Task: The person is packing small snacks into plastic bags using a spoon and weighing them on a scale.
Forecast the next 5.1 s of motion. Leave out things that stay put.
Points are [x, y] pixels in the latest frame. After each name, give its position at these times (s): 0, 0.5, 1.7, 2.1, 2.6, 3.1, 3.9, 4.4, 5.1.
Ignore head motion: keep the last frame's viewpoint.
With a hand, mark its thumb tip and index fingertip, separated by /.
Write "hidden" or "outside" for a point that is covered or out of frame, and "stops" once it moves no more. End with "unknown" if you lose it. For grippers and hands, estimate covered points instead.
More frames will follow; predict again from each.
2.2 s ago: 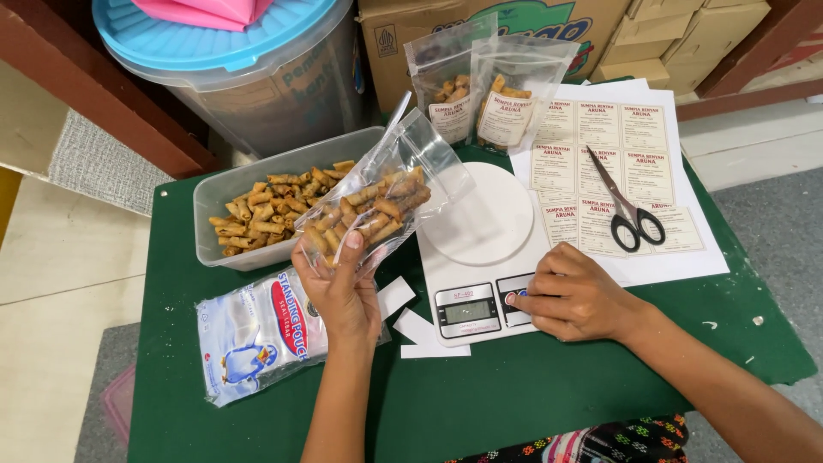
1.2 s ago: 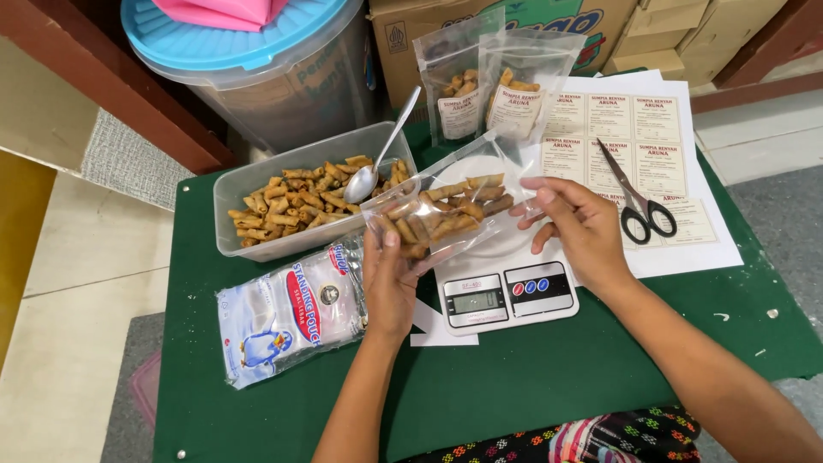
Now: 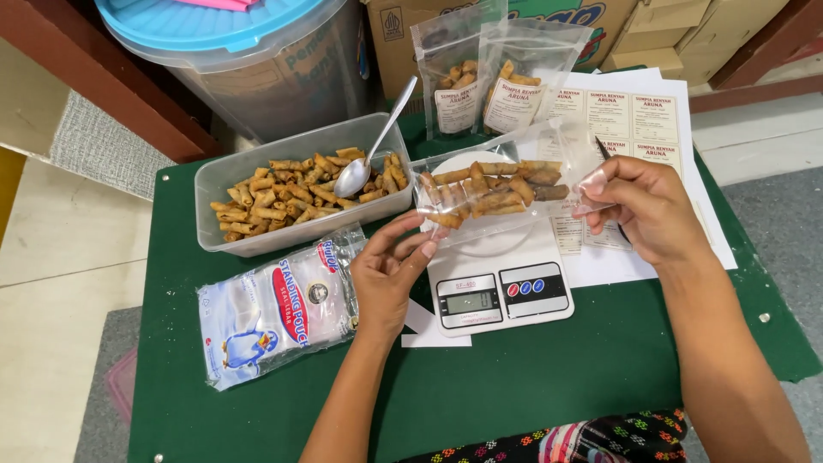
clear unlabeled pouch of snacks: [502, 184] [498, 198] stops
left hand: [431, 248]/[421, 222] [435, 249]/[427, 221] [387, 232]/[385, 221] [389, 232]/[387, 223] [391, 233]/[390, 222] [391, 232]/[391, 223] [392, 233]/[392, 224] [412, 239]/[407, 215] [433, 234]/[417, 224]
right hand: [590, 192]/[591, 193] [575, 215]/[576, 217] [617, 138]/[605, 177] [606, 145]/[599, 181] [602, 148]/[596, 182] [602, 149]/[597, 182] [600, 148]/[596, 182] [589, 157]/[578, 182] [578, 168]/[580, 152]

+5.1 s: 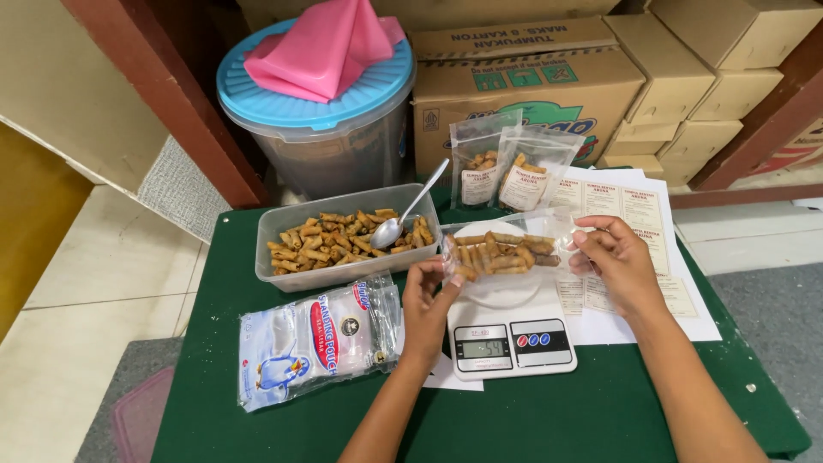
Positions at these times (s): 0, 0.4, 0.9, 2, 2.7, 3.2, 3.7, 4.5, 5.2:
clear unlabeled pouch of snacks: [509, 251] [425, 252] [354, 246] [346, 246] [345, 244] [346, 245] [351, 245] [351, 246] [335, 243]
metal spoon: [410, 207] [410, 207] [410, 207] [410, 207] [409, 199] [408, 208] [405, 208] [433, 206] [432, 209]
left hand: [458, 276]/[445, 269] [409, 263]/[382, 244] [349, 269]/[318, 248] [381, 273]/[352, 226] [365, 270]/[334, 230] [362, 271]/[336, 233] [365, 270]/[338, 233] [363, 269]/[338, 233] [348, 266]/[320, 233]
right hand: [577, 236]/[578, 224] [488, 237]/[498, 204] [410, 226]/[412, 198] [370, 237]/[372, 240] [397, 188]/[407, 197] [404, 200]/[410, 200] [401, 207]/[407, 210] [432, 190]/[436, 207] [444, 192]/[436, 200]

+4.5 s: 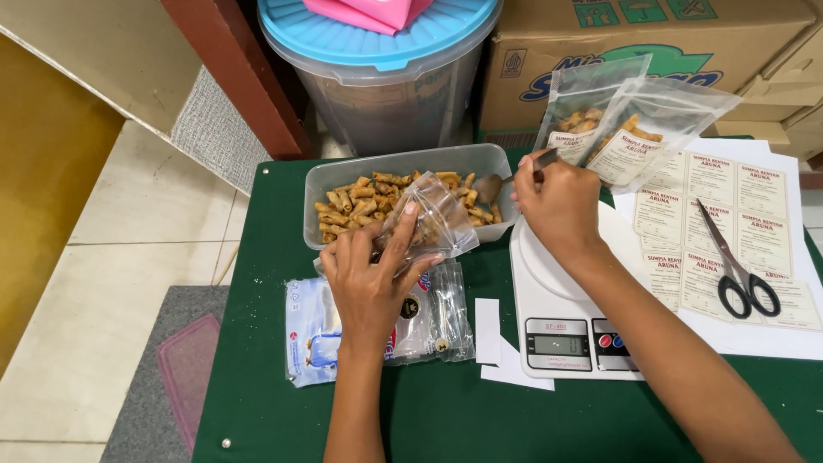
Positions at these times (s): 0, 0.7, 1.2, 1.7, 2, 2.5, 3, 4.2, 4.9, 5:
clear unlabeled pouch of snacks: [422, 225] [404, 220] [397, 217] [398, 218] stops
metal spoon: [513, 176] [509, 178] [504, 176] [499, 186] [500, 194] [521, 159] [480, 167] [497, 175] [510, 175] [514, 172]
left hand: [433, 253]/[412, 211] [416, 248]/[389, 209] [413, 248]/[383, 206] [413, 247]/[386, 206] [414, 249]/[386, 208] [414, 250]/[384, 208] [425, 257]/[391, 207] stops
right hand: [520, 159]/[521, 180] [532, 161]/[518, 170] [525, 157]/[514, 167] [514, 169]/[508, 175] [511, 177]/[506, 185] [538, 140]/[528, 150] [494, 146]/[488, 157] [498, 166]/[506, 169] [528, 153]/[536, 161] [531, 148]/[539, 156]

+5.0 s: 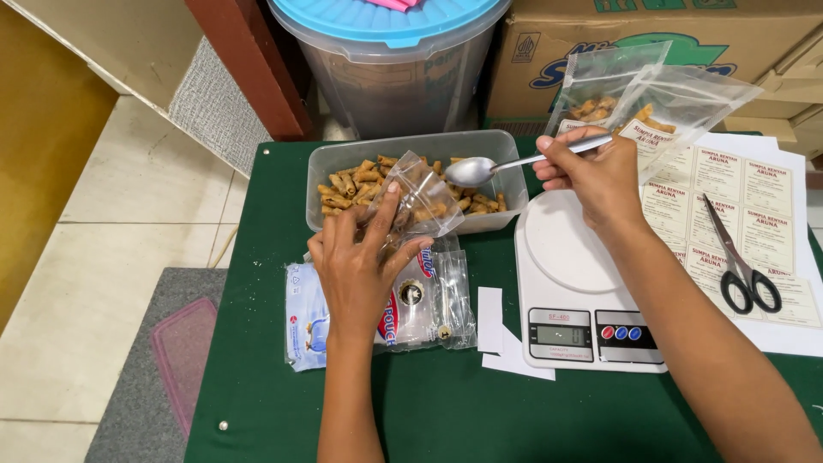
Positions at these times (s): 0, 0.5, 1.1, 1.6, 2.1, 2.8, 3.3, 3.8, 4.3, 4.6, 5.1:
clear unlabeled pouch of snacks: [411, 205] [405, 205] [403, 203] [401, 201] [396, 205] [396, 204] [387, 201] [386, 199] [388, 198] [388, 198] [398, 204]
metal spoon: [525, 161] [501, 191] [489, 190] [501, 173] [509, 144] [462, 168] [518, 145] [501, 160] [498, 177] [505, 168] [507, 135]
left hand: [428, 243]/[396, 192] [422, 240]/[387, 193] [419, 238]/[383, 191] [419, 237]/[383, 191] [417, 241]/[381, 193] [416, 239]/[375, 188] [408, 236]/[362, 188] [408, 234]/[363, 188] [408, 234]/[363, 189] [409, 234]/[364, 189] [419, 241]/[379, 191]
right hand: [543, 136]/[550, 145] [512, 170]/[519, 174] [499, 171]/[499, 175] [524, 149]/[527, 154] [542, 110]/[549, 120] [486, 143]/[485, 149] [543, 119]/[541, 127] [521, 140]/[520, 145] [510, 156]/[512, 162] [526, 147]/[525, 153] [538, 103]/[533, 110]

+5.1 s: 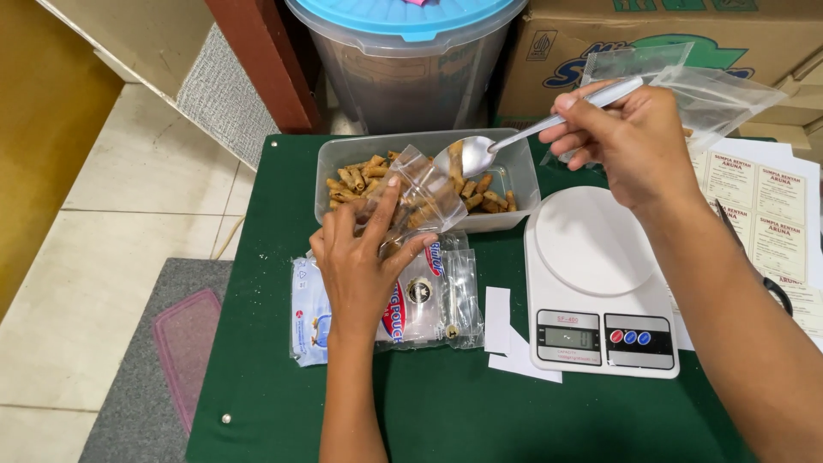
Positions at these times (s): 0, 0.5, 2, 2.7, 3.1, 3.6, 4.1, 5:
clear unlabeled pouch of snacks: [413, 198] [430, 210] [492, 244] [549, 250] [534, 249] [542, 263] [539, 267] [697, 250]
metal spoon: [531, 130] [492, 161] [491, 189] stops
left hand: [432, 236]/[395, 184] [460, 254]/[411, 189] [446, 213]/[437, 193] [463, 240]/[449, 233] [506, 289]/[470, 243] [526, 314]/[503, 259] [513, 297]/[500, 252] [604, 302]/[579, 238]
right hand: [561, 99]/[554, 107] [508, 141]/[502, 144] [561, 180]/[554, 194] [662, 194]/[652, 208] [648, 213]/[629, 217] [643, 243]/[647, 253] [642, 248]/[646, 257] [800, 235]/[810, 242]

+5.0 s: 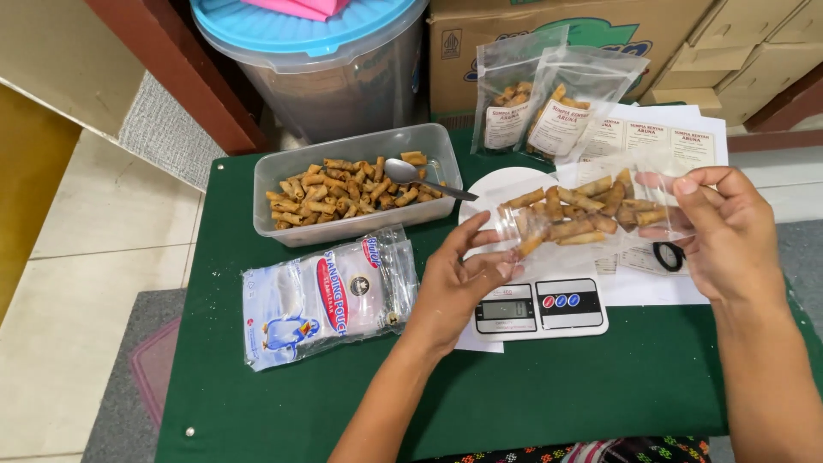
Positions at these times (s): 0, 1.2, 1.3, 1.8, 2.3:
clear unlabeled pouch of snacks: [585, 210] [543, 208] stops
left hand: [506, 267]/[487, 214] [477, 236]/[471, 213] [476, 235]/[469, 214] [438, 230]/[447, 225] [435, 228]/[447, 225]
right hand: [676, 184]/[684, 189] [620, 203]/[620, 202] [625, 201]/[624, 202] [705, 186]/[683, 206] [705, 188]/[682, 208]

